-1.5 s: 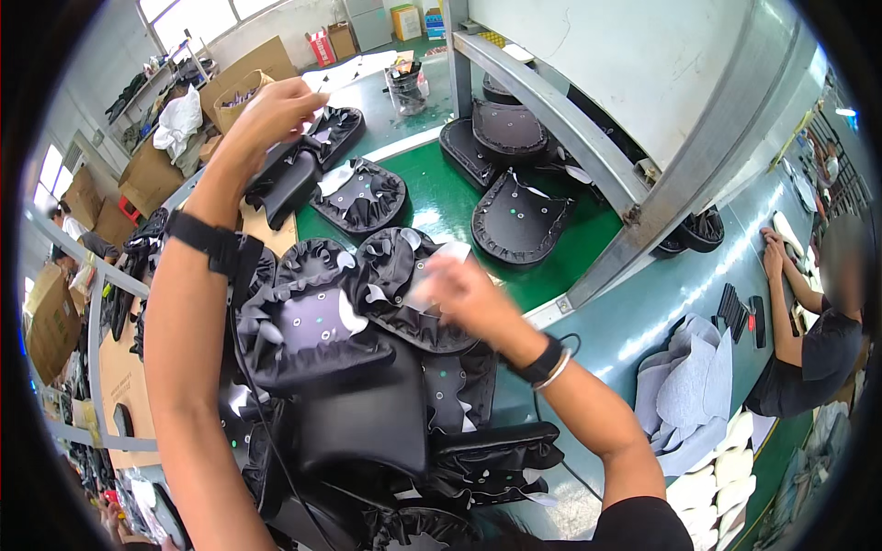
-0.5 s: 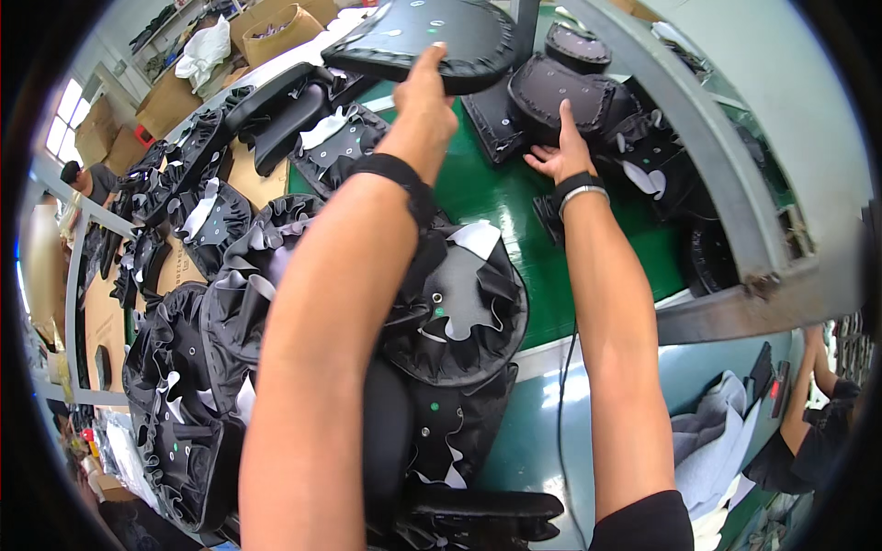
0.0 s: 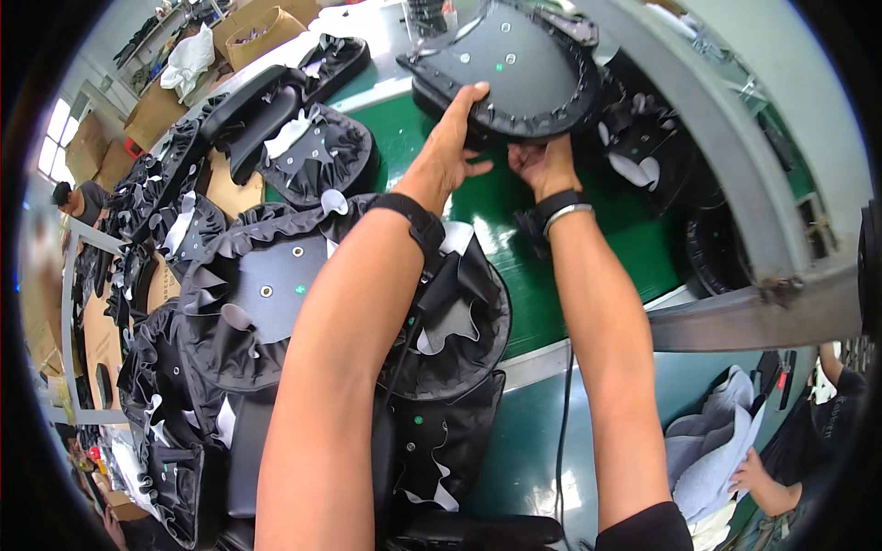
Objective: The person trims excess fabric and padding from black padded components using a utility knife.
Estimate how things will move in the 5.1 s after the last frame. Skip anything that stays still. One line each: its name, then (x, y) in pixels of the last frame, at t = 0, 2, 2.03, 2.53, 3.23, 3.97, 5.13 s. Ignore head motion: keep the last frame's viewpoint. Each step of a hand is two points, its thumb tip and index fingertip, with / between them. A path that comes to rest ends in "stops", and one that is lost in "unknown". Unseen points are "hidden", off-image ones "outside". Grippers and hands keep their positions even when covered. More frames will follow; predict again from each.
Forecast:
stack of ruffled and trimmed black pads: hidden (720, 260) (717, 259) (710, 277) (693, 496) hidden hidden
black pad with loose white-lined fabric: (648, 145) (648, 145) (648, 145) (536, 157) hidden (159, 494) hidden
left hand: (486, 86)/(483, 106) (627, 89)/(585, 110) (610, 122)/(577, 143) (540, 175)/(531, 179) (82, 455)/(90, 444) (170, 496)/(176, 487) unknown
right hand: (550, 110)/(524, 123) (745, 287)/(716, 291) (744, 280)/(713, 283) (699, 269)/(680, 269) outside/(718, 516) unknown

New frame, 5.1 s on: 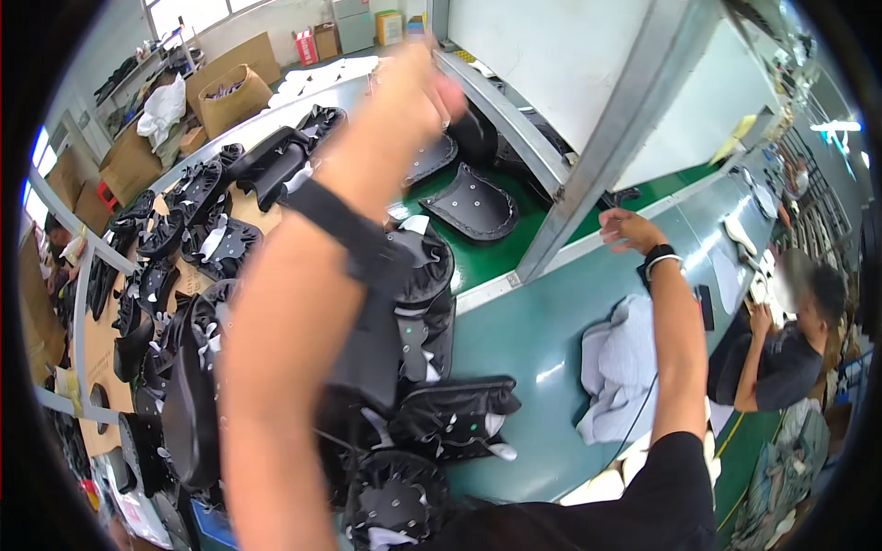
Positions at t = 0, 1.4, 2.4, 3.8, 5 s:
trimmed black pad: (471, 207) (532, 173) (290, 486) hidden hidden
pair of trimmed black pads: (433, 157) (433, 150) (123, 383) hidden hidden
smooth black cushion: hidden hidden (373, 180) (429, 150) (488, 158)
left hand: (428, 44)/(437, 61) (447, 157)/(438, 175) (111, 409)/(131, 403) (441, 162)/(425, 186) (490, 168)/(480, 174)
right hand: (604, 225)/(599, 222) (591, 199)/(586, 207) (588, 320)/(582, 304) (598, 216)/(590, 218) (537, 143)/(538, 155)

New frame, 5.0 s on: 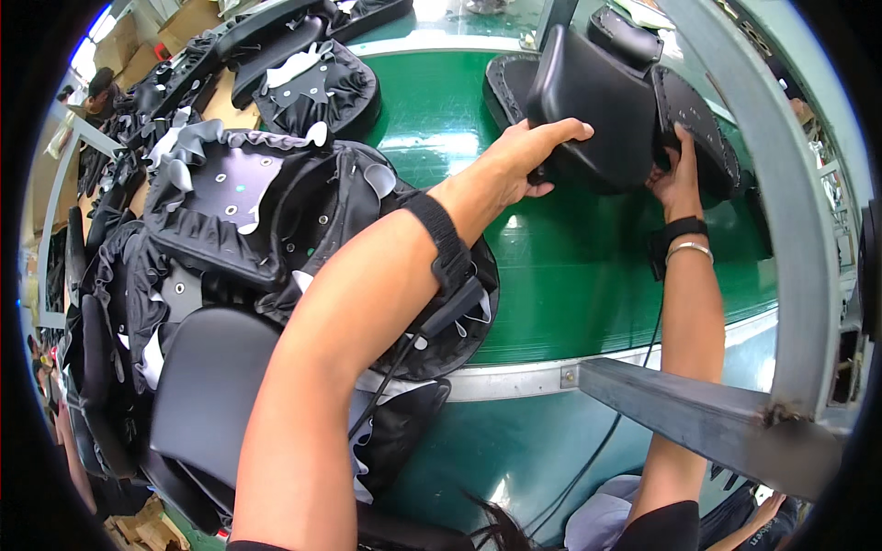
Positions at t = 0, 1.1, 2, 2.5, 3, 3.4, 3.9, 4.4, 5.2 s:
smooth black cushion: (593, 110) (284, 151) (80, 437) (73, 388) (67, 316) (61, 351) hidden hidden hidden
stack of trimmed black pads: (693, 131) (622, 144) (741, 330) (611, 536) hidden hidden hidden hidden hidden
trimmed black pad: hidden hidden hidden (659, 145) (659, 145) (659, 145) (659, 145) (635, 106) hidden
left hand: (595, 131)/(567, 132) (60, 280)/(113, 245) unknown
right hand: (674, 125)/(659, 141) (683, 176)/(667, 187) (789, 326)/(768, 310) (711, 541)/(696, 535) unknown

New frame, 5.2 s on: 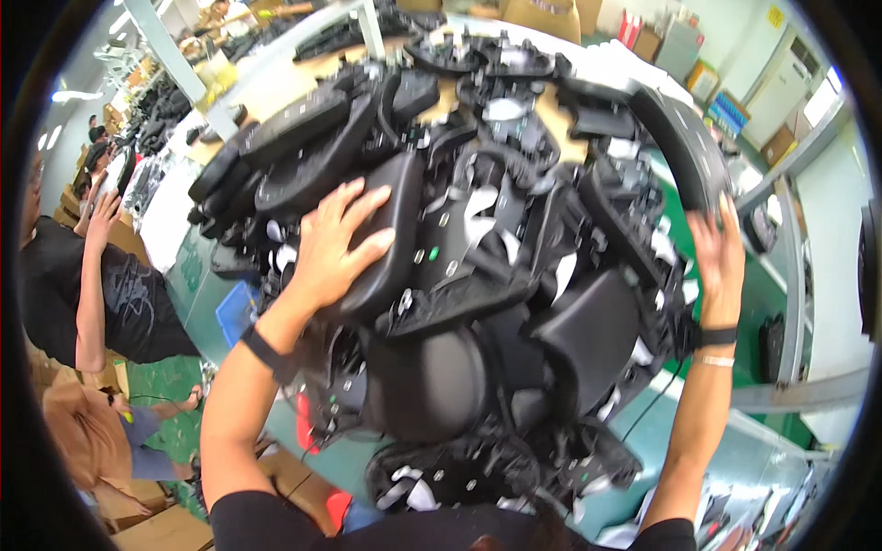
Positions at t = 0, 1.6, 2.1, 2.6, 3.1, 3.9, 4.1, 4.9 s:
red utility knife: (305, 420) (305, 420) (309, 404) (347, 476) (499, 495) (458, 520) (446, 504) (422, 500)
black pad with ruffled fabric edge: hidden (419, 479) (419, 479) (419, 479) (433, 481) (403, 494) (389, 502) (388, 501)
black pad with grey base and ruffled fabric: (455, 479) (455, 479) (514, 436) (581, 460) stops
left hand: (387, 243)/(380, 193) (248, 543)/(250, 529) (319, 421)/(303, 402) (343, 492)/(349, 464) (407, 504)/(400, 480) (373, 477)/(364, 456) (357, 508)/(345, 500) (399, 506)/(406, 501)

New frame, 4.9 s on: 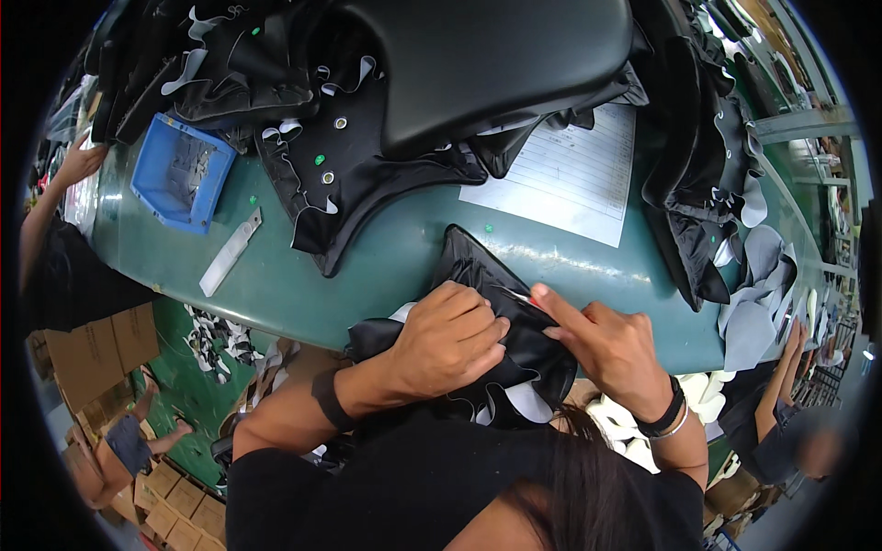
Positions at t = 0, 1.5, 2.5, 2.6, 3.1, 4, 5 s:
red utility knife: (535, 303) (559, 317) (589, 292) (589, 289) (582, 320) (571, 391) (588, 330)
black pad with ruffled fabric edge: (475, 337) (465, 344) (496, 346) (494, 351) (490, 336) (472, 339) (527, 335)
left hand: (492, 344)/(503, 325) (519, 322)/(486, 313) (472, 254)/(465, 242) (468, 274)/(459, 251) (529, 323)/(518, 293) (538, 314)/(516, 312) (498, 285)/(477, 292)
right hand: (561, 334)/(544, 285) (582, 347)/(567, 297) (595, 323)/(588, 275) (596, 311)/(583, 263) (587, 347)/(590, 295) (570, 406)/(576, 365) (611, 358)/(594, 314)

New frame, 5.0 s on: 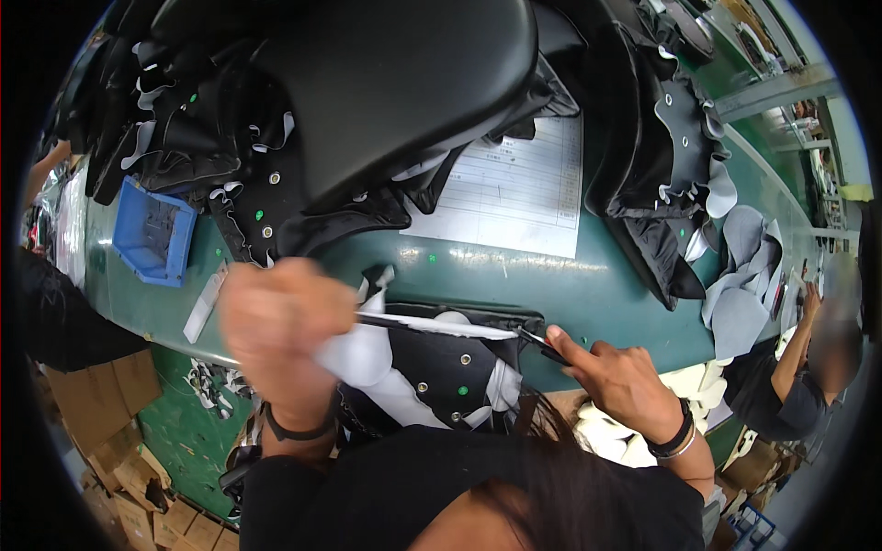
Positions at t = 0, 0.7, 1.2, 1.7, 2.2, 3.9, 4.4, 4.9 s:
red utility knife: (546, 346) (529, 336) (548, 396) (544, 360) (538, 400) (521, 373) (524, 354) (561, 315)
black pad with ruffled fabric edge: (441, 369) (425, 355) (418, 358) (428, 333) (437, 334) (428, 314) (428, 314) (457, 346)
left hand: (387, 330)/(391, 332) (472, 320)/(462, 319) (485, 326)/(448, 334) (476, 377)/(441, 384) (447, 361)/(405, 372) (482, 376)/(453, 389) (467, 358)/(441, 363) (520, 296)/(499, 278)
right hand: (577, 370)/(552, 329) (535, 362)/(537, 315) (557, 421)/(544, 377) (551, 380)/(546, 334) (545, 431)/(549, 383) (531, 408)/(539, 359) (538, 391)/(540, 346) (581, 348)/(575, 304)

